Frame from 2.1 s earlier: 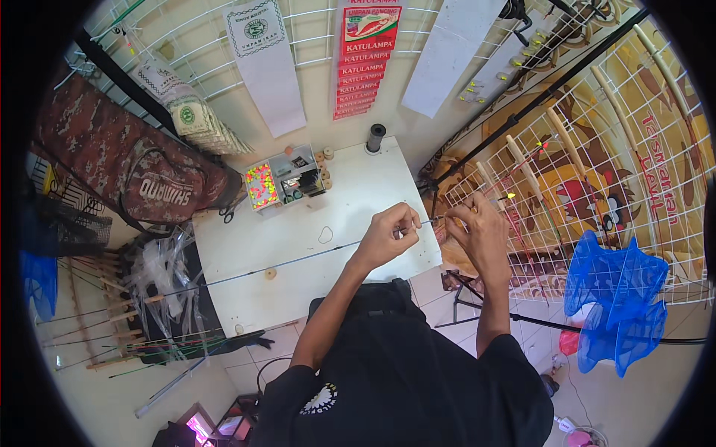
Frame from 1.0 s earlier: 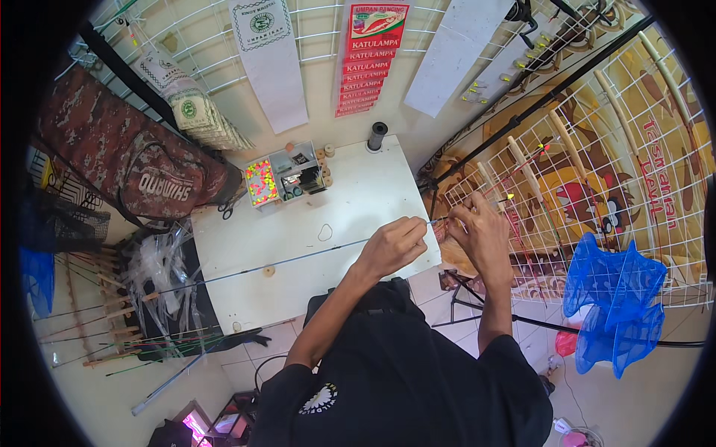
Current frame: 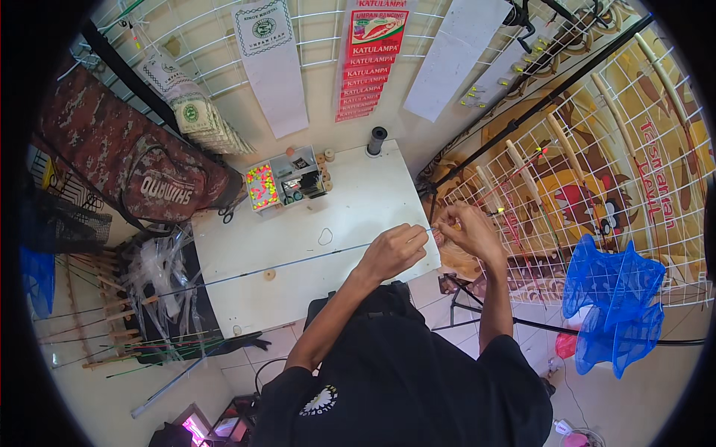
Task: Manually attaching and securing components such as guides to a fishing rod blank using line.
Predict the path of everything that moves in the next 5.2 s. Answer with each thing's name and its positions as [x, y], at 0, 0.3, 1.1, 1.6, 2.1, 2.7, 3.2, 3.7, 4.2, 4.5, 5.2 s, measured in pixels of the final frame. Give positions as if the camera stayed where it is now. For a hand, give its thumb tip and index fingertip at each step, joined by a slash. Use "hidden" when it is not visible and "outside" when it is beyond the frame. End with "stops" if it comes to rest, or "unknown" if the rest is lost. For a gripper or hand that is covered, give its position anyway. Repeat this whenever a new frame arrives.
thin blue fishing rod: [333, 253] [335, 251] [333, 248] [332, 248] [332, 243] [332, 239] [330, 240] [329, 246] [327, 236] stops
left hand: [417, 247]/[418, 242] [416, 245]/[416, 240] [409, 234]/[404, 232] [414, 231]/[409, 223] [436, 207]/[434, 196] [434, 203]/[436, 197] [433, 203]/[430, 200] [431, 214]/[433, 196] [419, 214]/[421, 198] [412, 208]/[410, 201] [399, 216]/[394, 213]
right hand: [439, 225]/[444, 223] [435, 222]/[439, 220] [422, 229]/[424, 224] [453, 228]/[449, 226] [453, 227]/[449, 225] [431, 237]/[432, 231] [424, 244]/[426, 239] [432, 241]/[433, 238] [439, 237]/[439, 235] [441, 235]/[441, 232] [452, 235]/[450, 234]

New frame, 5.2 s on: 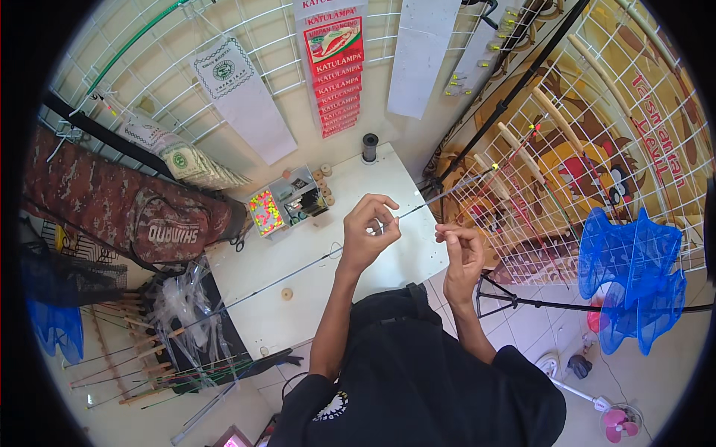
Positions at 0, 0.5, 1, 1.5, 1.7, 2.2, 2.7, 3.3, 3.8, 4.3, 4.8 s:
thin blue fishing rod: [326, 257] [325, 268] [325, 272] [325, 270] [325, 270] [325, 271] [325, 271] [325, 272] [329, 278] [334, 277] [335, 278]
left hand: [395, 223]/[390, 221] [401, 240]/[394, 241] [407, 247]/[398, 248] [405, 250]/[399, 247] [406, 250]/[399, 248] [406, 248]/[400, 249] [408, 248]/[400, 249] [411, 247]/[404, 246] [435, 222]/[433, 211] [441, 220]/[443, 226] [440, 218]/[435, 225]
right hand: [450, 235]/[448, 234] [457, 240]/[455, 239] [419, 265]/[421, 258] unknown

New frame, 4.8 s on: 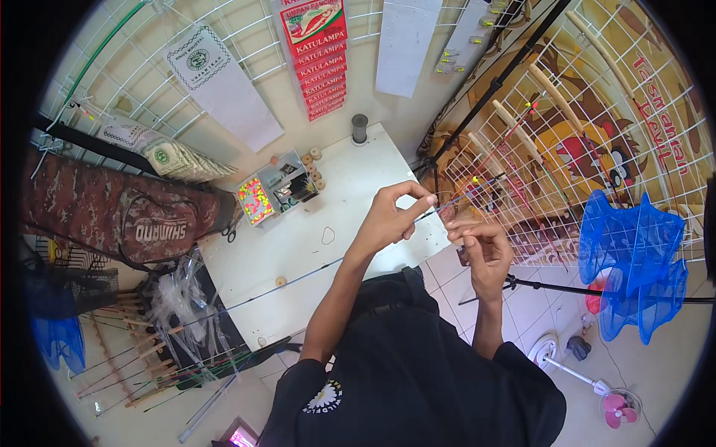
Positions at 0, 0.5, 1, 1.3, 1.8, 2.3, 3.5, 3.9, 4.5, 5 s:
left hand: [433, 200]/[429, 208] [434, 207]/[435, 207] [435, 220]/[438, 200] [435, 220]/[437, 204] [432, 215]/[430, 212] [430, 216]/[431, 210] [425, 216]/[425, 208] [424, 203]/[422, 178] [415, 189]/[411, 163] [415, 187]/[411, 163]
right hand: [464, 238]/[465, 231] [447, 221]/[447, 215] [443, 217]/[448, 210] [443, 215]/[441, 206] [442, 216]/[443, 206] [443, 210]/[445, 207] [436, 216]/[439, 211] [429, 214]/[434, 209] [433, 209]/[436, 199] [425, 209]/[426, 203]

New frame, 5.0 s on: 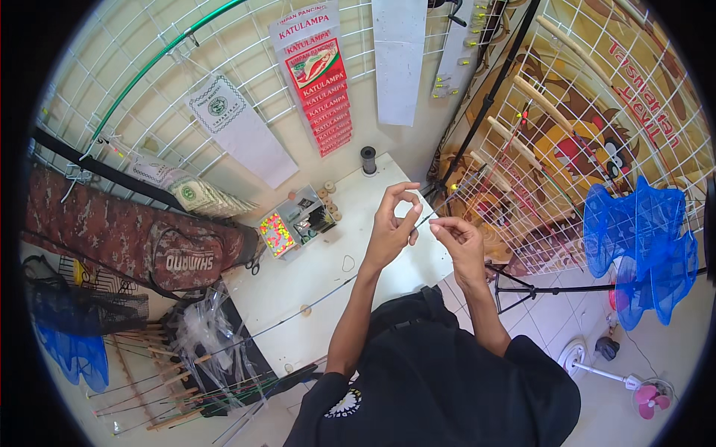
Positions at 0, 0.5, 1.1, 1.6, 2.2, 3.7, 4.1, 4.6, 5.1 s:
thin blue fishing rod: [345, 283] [345, 283] [345, 283] [345, 282] [343, 278] [333, 259] [330, 260] [330, 262] [303, 269]
left hand: [422, 208]/[417, 187] [409, 201]/[405, 187] [395, 195]/[396, 184] [386, 193]/[386, 183] [395, 195]/[393, 183] [325, 244]/[323, 251] [312, 249]/[309, 259] [305, 264]/[302, 272] [299, 272]/[294, 263]
right hand: [434, 227]/[435, 222] [442, 226]/[439, 228] [450, 232]/[450, 234] [453, 231]/[454, 234] [441, 227]/[443, 210] [382, 224]/[380, 200] [379, 223]/[375, 207] [389, 213]/[386, 203] [395, 187]/[391, 177]

